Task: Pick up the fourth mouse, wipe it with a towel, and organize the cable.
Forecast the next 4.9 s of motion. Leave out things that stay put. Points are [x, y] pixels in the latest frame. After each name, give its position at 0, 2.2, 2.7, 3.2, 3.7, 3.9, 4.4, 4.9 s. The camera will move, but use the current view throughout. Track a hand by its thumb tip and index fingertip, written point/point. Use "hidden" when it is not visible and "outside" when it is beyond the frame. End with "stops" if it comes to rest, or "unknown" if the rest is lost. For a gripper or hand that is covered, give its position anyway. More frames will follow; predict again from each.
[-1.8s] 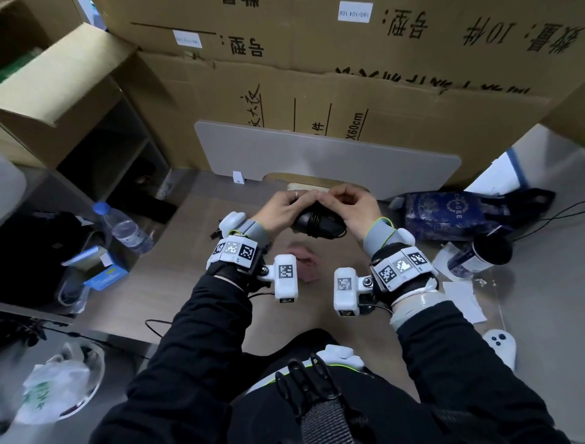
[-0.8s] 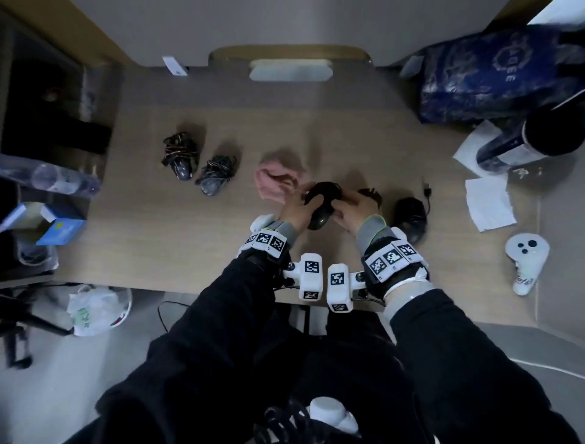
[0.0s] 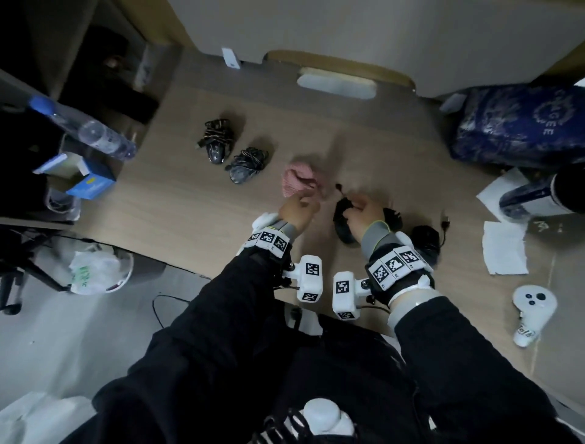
black wired mouse: [246, 165] [243, 186] [243, 196] [241, 198] [272, 178] [282, 169] [281, 134] [270, 139]
small pink towel: [302, 179] [293, 183] [298, 184] [290, 192] [293, 158] [305, 163] [302, 150] [251, 143]
left hand: [317, 206]/[314, 196] [245, 191]/[233, 190] [243, 214]/[230, 196] [244, 220]/[232, 193] [287, 155]/[287, 164] [263, 135]/[293, 156] [274, 103]/[302, 125] [253, 117]/[265, 122]
right hand: [346, 213]/[344, 200] [286, 185]/[285, 186] [289, 186]/[308, 182] [282, 182]/[285, 181] [286, 159]/[291, 148] [296, 153]/[296, 141] [293, 150]/[300, 129] [238, 152]/[228, 124]

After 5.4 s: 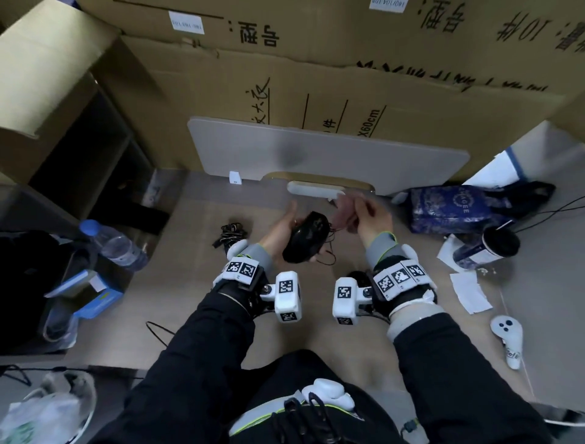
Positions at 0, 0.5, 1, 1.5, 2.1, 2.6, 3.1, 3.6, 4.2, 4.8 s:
black wired mouse: [307, 237] [308, 243] [309, 236] [301, 221] [286, 204] [289, 210] [301, 224] [305, 227] [312, 237] [304, 246]
small pink towel: [345, 211] [313, 219] [326, 210] [325, 201] [301, 225] [309, 231] [325, 226] [316, 207] [313, 216] [314, 230]
left hand: [295, 200]/[320, 229] [295, 206]/[317, 229] [297, 198]/[320, 226] [294, 190]/[314, 207] [273, 181]/[294, 196] [306, 200]/[306, 208] [294, 203]/[315, 214] [311, 209]/[319, 211] [308, 217]/[322, 219] [307, 213]/[323, 232]
right hand: [355, 199]/[349, 204] [316, 217]/[317, 207] [331, 201]/[328, 205] [328, 200]/[331, 208] [293, 241]/[313, 230] [300, 237]/[312, 225] [322, 221]/[333, 211] [322, 205]/[325, 197] [309, 210]/[316, 205] [311, 219]/[318, 207]

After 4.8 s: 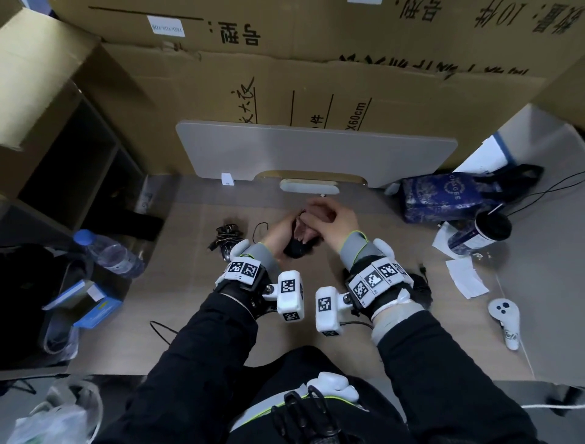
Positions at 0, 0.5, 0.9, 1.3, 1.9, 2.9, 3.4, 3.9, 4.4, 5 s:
black wired mouse: [299, 242] [306, 243] [302, 235] [297, 234] [300, 225] [285, 203] [294, 206] [293, 206] [297, 218] [304, 233]
small pink towel: [307, 225] [317, 214] [314, 209] [318, 214] [321, 208] [292, 207] [313, 226] [314, 229] [334, 223] [302, 217]
left hand: [299, 209]/[316, 226] [304, 220]/[316, 237] [297, 209]/[317, 230] [301, 209]/[314, 214] [296, 206]/[311, 216] [273, 190]/[299, 208] [283, 187]/[305, 205] [281, 189]/[305, 206] [288, 194]/[302, 203] [299, 214]/[312, 218]
right hand: [304, 214]/[310, 202] [310, 210]/[315, 203] [324, 195]/[317, 205] [310, 208]/[312, 218] [320, 197]/[321, 215] [284, 222]/[294, 217] [303, 226]/[308, 225] [308, 228]/[311, 225] [344, 198]/[337, 208] [299, 229]/[306, 208]

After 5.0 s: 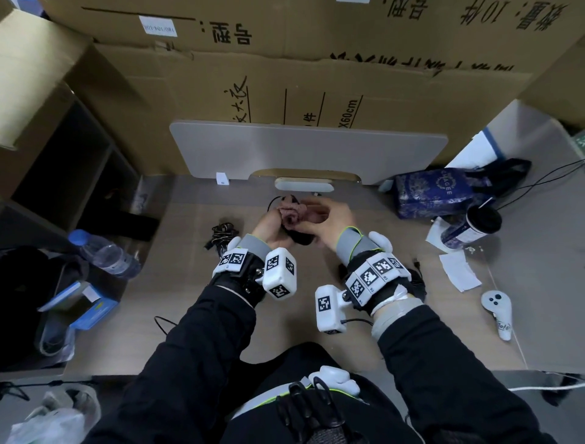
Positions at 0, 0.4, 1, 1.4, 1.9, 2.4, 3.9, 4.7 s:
black wired mouse: [298, 229] [281, 217] [297, 234] [296, 241] [312, 236] [297, 237] [303, 230] [301, 233]
small pink towel: [296, 213] [293, 218] [327, 204] [306, 218] [332, 205] [315, 228] [320, 210] [318, 214]
left hand: [293, 211]/[306, 214] [277, 199]/[295, 213] [285, 212]/[297, 219] [302, 220]/[305, 216] [315, 210]/[324, 224] [303, 208]/[316, 224] [308, 220]/[309, 225] [310, 219]/[310, 221]
right hand: [293, 224]/[300, 204] [297, 238]/[304, 232] [327, 205]/[333, 205] [308, 221]/[314, 212] [340, 209]/[338, 204] [308, 214]/[315, 206] [314, 203]/[315, 195] [308, 211]/[312, 203]

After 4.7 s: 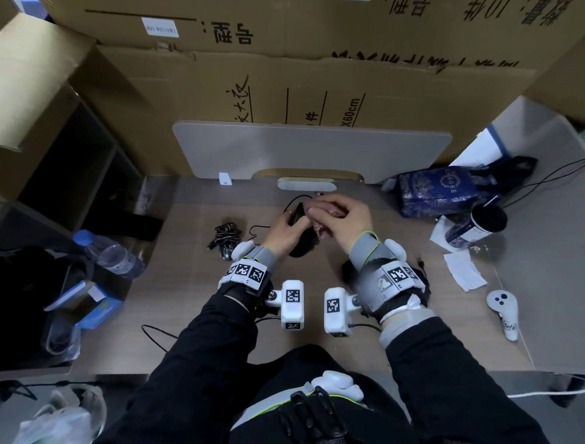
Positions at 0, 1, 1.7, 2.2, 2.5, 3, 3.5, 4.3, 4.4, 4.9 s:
black wired mouse: [303, 232] [306, 223] [304, 225] [303, 227] [305, 227] [304, 226] [304, 229] [311, 238] [318, 241] [347, 265]
small pink towel: [320, 213] [337, 207] [335, 212] [332, 217] [333, 213] [333, 214] [335, 212] [326, 208] [331, 209] [360, 225]
left hand: [312, 218]/[312, 220] [315, 213]/[309, 214] [312, 213]/[307, 215] [309, 219]/[308, 217] [311, 218]/[308, 218] [312, 214]/[307, 216] [313, 217]/[310, 219] [316, 208]/[323, 223] [319, 212]/[328, 227] [352, 230]/[351, 252]
right hand: [310, 210]/[314, 202] [328, 203]/[329, 199] [329, 209]/[327, 202] [322, 215]/[324, 209] [325, 203]/[327, 198] [328, 207]/[329, 203] [326, 207]/[328, 200] [329, 202]/[328, 214] [326, 215]/[336, 209] [347, 224]/[345, 229]

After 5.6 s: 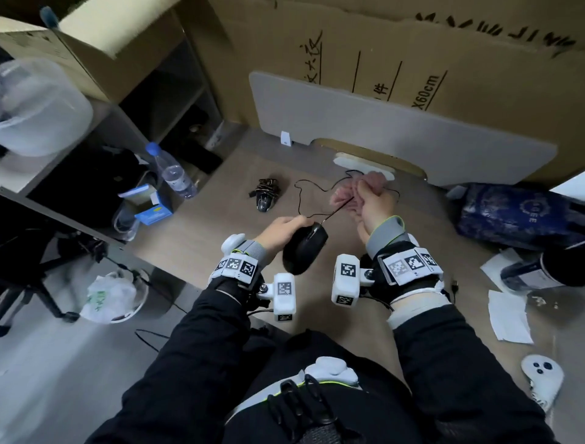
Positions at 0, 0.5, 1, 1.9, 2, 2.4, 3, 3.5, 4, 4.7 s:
black wired mouse: [304, 248] [273, 229] [250, 218] [288, 196] [283, 219] [308, 236] [270, 224] [311, 203] [302, 230] [303, 211]
small pink towel: [355, 191] [312, 196] [359, 191] [341, 199] [340, 199] [349, 183] [365, 215] [326, 211] [346, 181] [340, 183]
left hand: [314, 221]/[315, 235] [298, 198]/[289, 215] [285, 188]/[266, 199] [300, 165]/[303, 176] [315, 182]/[315, 202] [322, 195]/[322, 211] [279, 175]/[264, 183] [309, 166]/[301, 172] [326, 196]/[324, 202] [317, 184]/[316, 199]
right hand: [357, 185]/[348, 190] [306, 176]/[317, 165] [358, 181]/[353, 177] [335, 183]/[343, 186] [338, 181]/[345, 181] [333, 168]/[344, 175] [364, 206]/[371, 201] [324, 184]/[329, 177] [336, 171]/[349, 175] [330, 168]/[330, 186]

